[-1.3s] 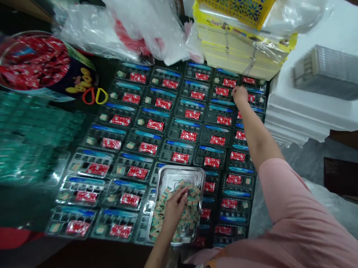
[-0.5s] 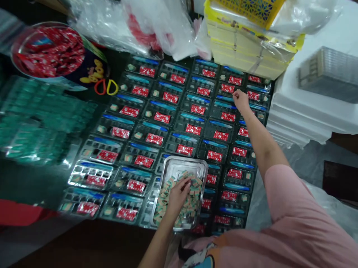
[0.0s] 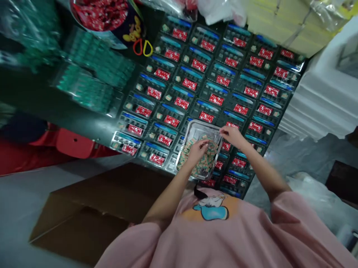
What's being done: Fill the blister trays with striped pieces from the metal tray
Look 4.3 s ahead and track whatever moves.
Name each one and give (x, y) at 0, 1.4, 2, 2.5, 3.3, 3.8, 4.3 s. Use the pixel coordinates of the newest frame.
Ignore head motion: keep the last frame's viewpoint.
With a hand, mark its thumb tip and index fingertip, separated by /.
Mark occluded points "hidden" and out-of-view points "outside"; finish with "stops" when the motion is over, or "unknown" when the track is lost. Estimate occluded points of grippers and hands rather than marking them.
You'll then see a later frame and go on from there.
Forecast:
stack of striped pieces: hidden (202, 135) (195, 141) (194, 141) (198, 145) (199, 144) (203, 142)
left hand: (207, 145)/(210, 141) (202, 140)/(202, 135) (196, 142)/(195, 138) (197, 142)/(193, 139) (198, 141)/(196, 141) (199, 145)/(197, 141) (202, 144)/(202, 139)
right hand: (221, 134)/(218, 133) (212, 141)/(211, 139) (210, 141)/(208, 139) (210, 142)/(207, 141) (198, 147)/(205, 143) (197, 145)/(201, 144) (201, 144)/(203, 140)

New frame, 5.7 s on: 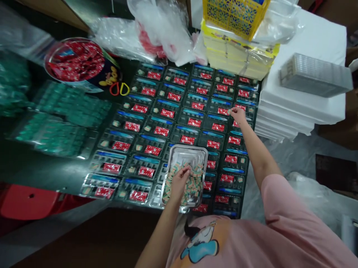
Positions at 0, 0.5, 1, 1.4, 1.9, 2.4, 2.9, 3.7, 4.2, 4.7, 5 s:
stack of striped pieces: (230, 111) (228, 103) (211, 108) (211, 107) (211, 106) (210, 107) (214, 110) stops
stack of striped pieces: hidden hidden hidden hidden hidden hidden hidden hidden (188, 184) (184, 188) (182, 188)
left hand: (191, 171)/(189, 168) (188, 171)/(188, 168) (187, 172)/(187, 169) (186, 172)/(186, 170) (187, 173)/(186, 170) (187, 174)/(186, 171) (185, 177)/(186, 172) (188, 186)/(190, 179) (188, 190)/(187, 188) (186, 190)/(183, 186) (185, 190)/(184, 186)
right hand: (229, 112)/(230, 112) (227, 102)/(229, 103) (212, 110)/(210, 110) (213, 108)/(211, 107) (213, 108)/(211, 107) (211, 109)/(211, 110) (196, 164)/(195, 163) (188, 185)/(188, 181) (190, 185)/(191, 180) (189, 186)/(190, 182) (186, 188)/(188, 184)

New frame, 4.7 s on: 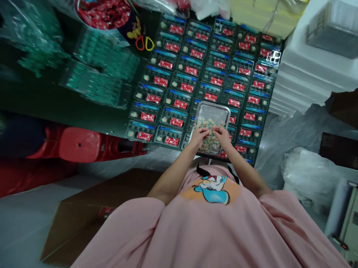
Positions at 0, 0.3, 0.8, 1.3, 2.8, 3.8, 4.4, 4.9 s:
stack of striped pieces: (209, 131) (207, 131) (204, 131) (204, 129) (210, 121) (227, 84) stops
left hand: (212, 131)/(208, 132) (210, 132)/(208, 131) (207, 132)/(204, 130) (206, 130)/(205, 127) (211, 122)/(208, 120) (207, 122)/(205, 121) (205, 123)/(203, 123) (203, 126)/(201, 125)
right hand: (212, 132)/(213, 129) (211, 132)/(211, 131) (224, 124)/(223, 123) (224, 125)/(223, 123) (210, 122)/(210, 121) (228, 84)/(227, 84) (230, 83)/(228, 83) (222, 106)/(220, 106)

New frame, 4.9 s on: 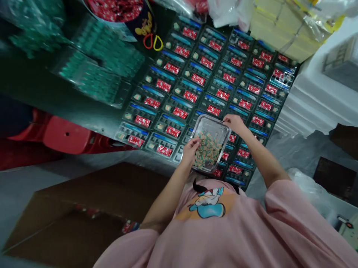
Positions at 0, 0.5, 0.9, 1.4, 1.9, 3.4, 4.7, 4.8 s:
left hand: (201, 142)/(199, 139) (202, 143)/(201, 140) (197, 143)/(197, 140) (199, 138)/(200, 134) (197, 138)/(197, 135) (191, 140)/(190, 136) (196, 144)/(196, 140) (196, 143)/(196, 140)
right hand: (224, 123)/(223, 122) (219, 145)/(218, 143) (213, 138)/(212, 136) (213, 139)/(212, 136) (211, 137)/(211, 135) (209, 137)/(209, 137) (199, 140)/(198, 139) (198, 141)/(196, 140)

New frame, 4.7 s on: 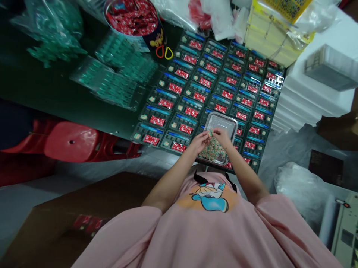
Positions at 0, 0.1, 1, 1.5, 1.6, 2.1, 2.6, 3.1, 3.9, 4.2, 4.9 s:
stack of striped pieces: (210, 132) (210, 133) (212, 134) (232, 90) (232, 80) (222, 74) stops
left hand: (210, 136)/(209, 133) (210, 135)/(209, 133) (212, 136)/(209, 132) (210, 133)/(207, 130) (210, 133)/(207, 131) (211, 132)/(208, 131) (212, 130)/(210, 130) (212, 130)/(210, 130) (209, 134)/(209, 131) (210, 139)/(210, 136) (217, 137)/(216, 138)
right hand: (211, 133)/(210, 133) (210, 134)/(209, 134) (210, 136)/(209, 135) (231, 93)/(230, 93) (230, 84)/(230, 83) (220, 76)/(221, 77) (222, 77)/(220, 78) (221, 74)/(220, 76) (223, 138)/(221, 136) (222, 140)/(220, 138) (219, 140)/(220, 138)

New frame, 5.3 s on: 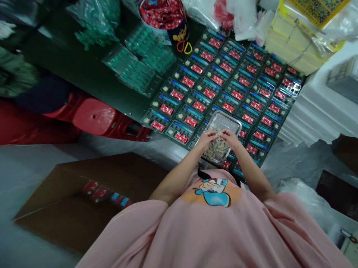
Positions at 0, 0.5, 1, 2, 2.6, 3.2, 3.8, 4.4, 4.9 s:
stack of striped pieces: (218, 133) (216, 134) (213, 134) (208, 137) (210, 135) (213, 131) (222, 119) (246, 59) (240, 65)
left hand: (219, 136)/(217, 133) (215, 137)/(215, 132) (213, 136)/(212, 134) (208, 137)/(207, 135) (210, 137)/(210, 132) (213, 134)/(212, 130) (219, 126)/(217, 123) (211, 123)/(211, 122) (214, 122)/(214, 121)
right hand: (219, 134)/(221, 133) (216, 137)/(216, 136) (212, 137)/(214, 138) (220, 132)/(219, 130) (214, 132)/(214, 132) (215, 132)/(212, 132) (223, 119)/(223, 119) (245, 58)/(246, 61) (240, 64)/(241, 66)

